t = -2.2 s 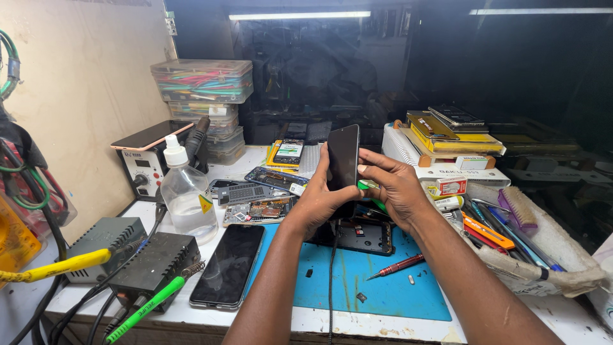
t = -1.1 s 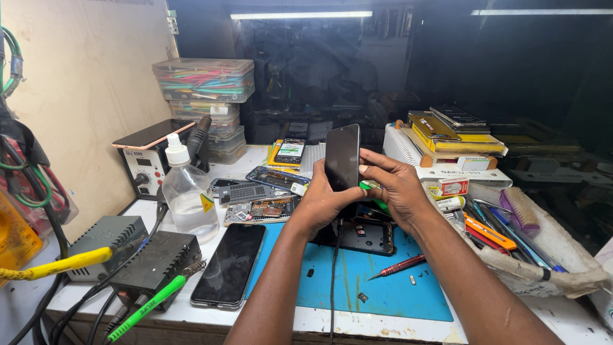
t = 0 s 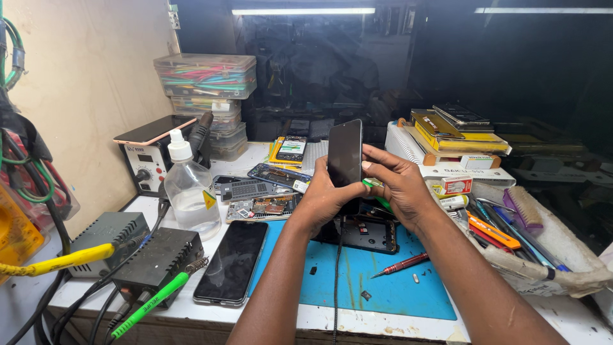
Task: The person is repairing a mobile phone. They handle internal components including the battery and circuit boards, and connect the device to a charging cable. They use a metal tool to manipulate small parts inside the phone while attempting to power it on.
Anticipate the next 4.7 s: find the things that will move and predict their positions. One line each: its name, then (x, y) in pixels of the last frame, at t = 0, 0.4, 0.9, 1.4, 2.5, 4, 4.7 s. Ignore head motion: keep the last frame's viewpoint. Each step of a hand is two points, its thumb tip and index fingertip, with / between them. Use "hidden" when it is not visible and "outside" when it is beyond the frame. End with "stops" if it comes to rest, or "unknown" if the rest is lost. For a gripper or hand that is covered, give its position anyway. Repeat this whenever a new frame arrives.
opened smartphone with exposed battery: (345, 160) (345, 160) (298, 156) (294, 157) (328, 157) (338, 170) (341, 170)
black braided charging cable: (336, 271) (336, 272) (361, 257) (374, 257) (382, 256) stops
left hand: (367, 191)/(331, 158) (368, 192)/(333, 156) (324, 154)/(298, 153) (318, 152)/(290, 159) (355, 179)/(306, 158) (361, 183)/(332, 166) (362, 184)/(334, 166)
right hand: (365, 165)/(359, 149) (365, 165)/(358, 149) (355, 168)/(343, 172) (341, 181)/(335, 192) (369, 163)/(363, 173) (360, 175)/(354, 154) (361, 172)/(356, 153)

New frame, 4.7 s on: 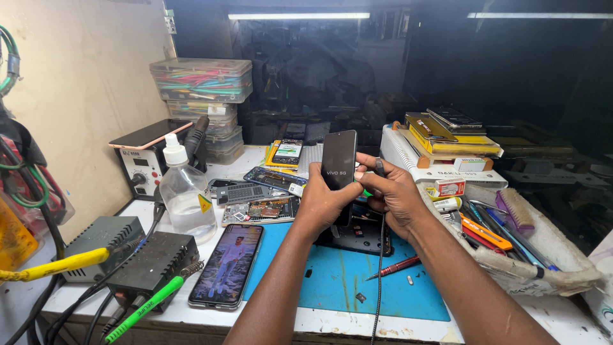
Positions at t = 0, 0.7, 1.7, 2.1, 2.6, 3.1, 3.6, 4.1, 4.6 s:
opened smartphone with exposed battery: (339, 172) (339, 171) (316, 162) (313, 149) (307, 147) (298, 155) (288, 157) (291, 157) (299, 163)
black braided charging cable: (381, 257) (383, 257) (385, 233) (385, 230) (372, 224) (381, 231) hidden hidden hidden
left hand: (359, 186)/(332, 169) (362, 184)/(334, 168) (305, 154)/(331, 140) (300, 146)/(329, 123) (296, 146)/(323, 120) (285, 150)/(305, 130) (277, 152)/(294, 134) (280, 152)/(297, 134) (294, 151)/(306, 138)
right hand: (359, 175)/(354, 156) (361, 175)/(356, 155) (367, 157)/(362, 158) (358, 155)/(361, 170) (332, 177)/(355, 171) (370, 147)/(363, 175) (371, 163)/(367, 171) (371, 199)/(376, 194) (383, 148)/(387, 151)

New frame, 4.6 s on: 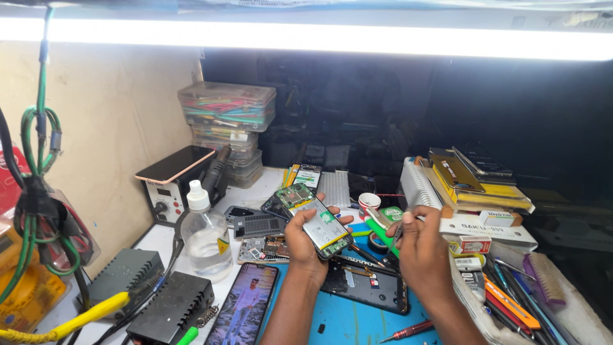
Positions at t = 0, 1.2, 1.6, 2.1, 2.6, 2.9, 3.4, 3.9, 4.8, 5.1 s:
opened smartphone with exposed battery: (315, 220) (320, 224) (322, 223) (319, 212) (374, 235) (370, 259) (365, 261) (365, 261) (362, 268) (360, 269)
perforated metal tweezers: (356, 260) (384, 256) (387, 254) (387, 230) (451, 212) (432, 216) (430, 214) (434, 209) (430, 210) (429, 210)
left hand: (311, 210)/(324, 192) (310, 215)/(330, 198) (315, 212)/(334, 200) (337, 203)/(327, 191) (344, 203)/(366, 207) (372, 217)/(374, 218) (376, 221)/(377, 219) (372, 219)/(372, 223) (379, 229)/(370, 222) (378, 230)/(367, 225)
right hand: (403, 217)/(407, 217) (352, 255)/(350, 242) (358, 251)/(355, 241) (355, 242)/(363, 242) (411, 214)/(429, 224) (392, 224)/(411, 231) (388, 225)/(413, 233) (394, 222)/(414, 227) (389, 230)/(409, 229) (388, 232)/(407, 228)

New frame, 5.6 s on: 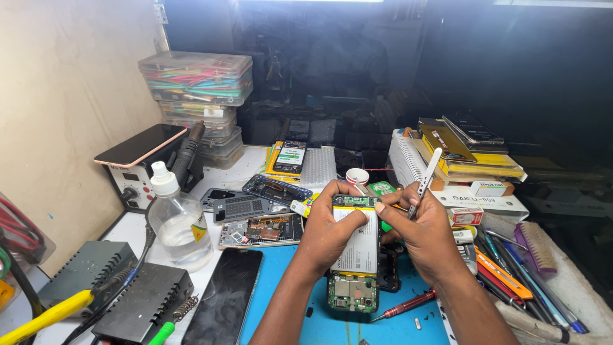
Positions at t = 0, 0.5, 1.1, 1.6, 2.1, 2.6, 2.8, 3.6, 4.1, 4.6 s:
left hand: (364, 216)/(358, 198) (372, 213)/(361, 197) (377, 215)/(364, 197) (370, 213)/(359, 195) (363, 200)/(367, 195) (371, 201)/(371, 197) (371, 203)/(371, 197) stops

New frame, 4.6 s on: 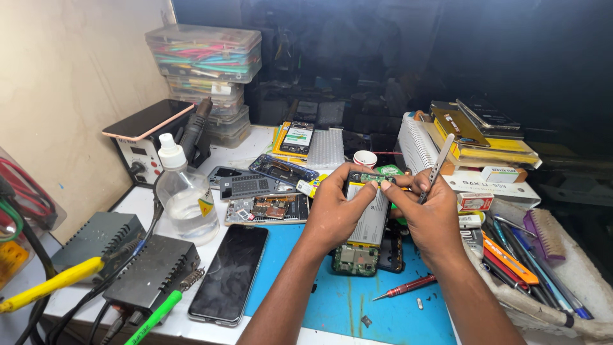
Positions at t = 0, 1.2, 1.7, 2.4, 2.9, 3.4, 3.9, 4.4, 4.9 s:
right hand: (389, 184)/(417, 189) (389, 185)/(418, 191) (389, 186)/(415, 192) (391, 184)/(403, 186) (390, 185)/(405, 188) (392, 184)/(411, 190) (388, 186)/(412, 191) (393, 186)/(416, 194) (393, 186)/(420, 191)

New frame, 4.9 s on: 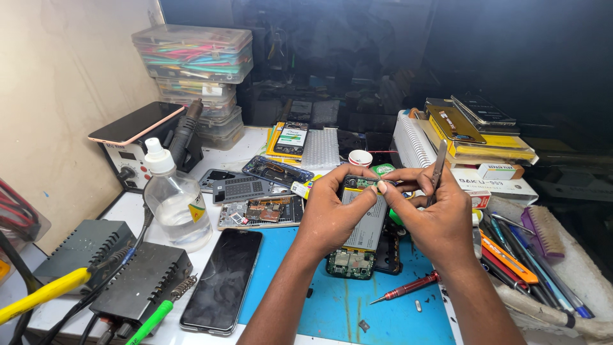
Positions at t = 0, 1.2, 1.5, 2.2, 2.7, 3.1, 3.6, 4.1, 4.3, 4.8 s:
opened smartphone with exposed battery: (357, 227) (356, 227) (357, 227) (358, 227) (360, 227) (359, 228) (359, 228) (359, 231) (359, 233) (358, 240)
left hand: (378, 190)/(377, 184) (377, 189)/(375, 182) (373, 192)/(374, 182) (372, 191)/(373, 183) (363, 189)/(373, 185) (371, 192)/(372, 187) (370, 189)/(371, 187) (352, 179)/(371, 184) (356, 184)/(373, 188) (364, 191)/(372, 190)
right hand: (388, 186)/(416, 190) (386, 189)/(401, 185) (388, 187)/(403, 187) (390, 186)/(413, 189) (393, 183)/(416, 189) (392, 184)/(415, 191) (389, 184)/(412, 191) (390, 184)/(411, 195) (391, 187)/(411, 199) (390, 191)/(407, 204)

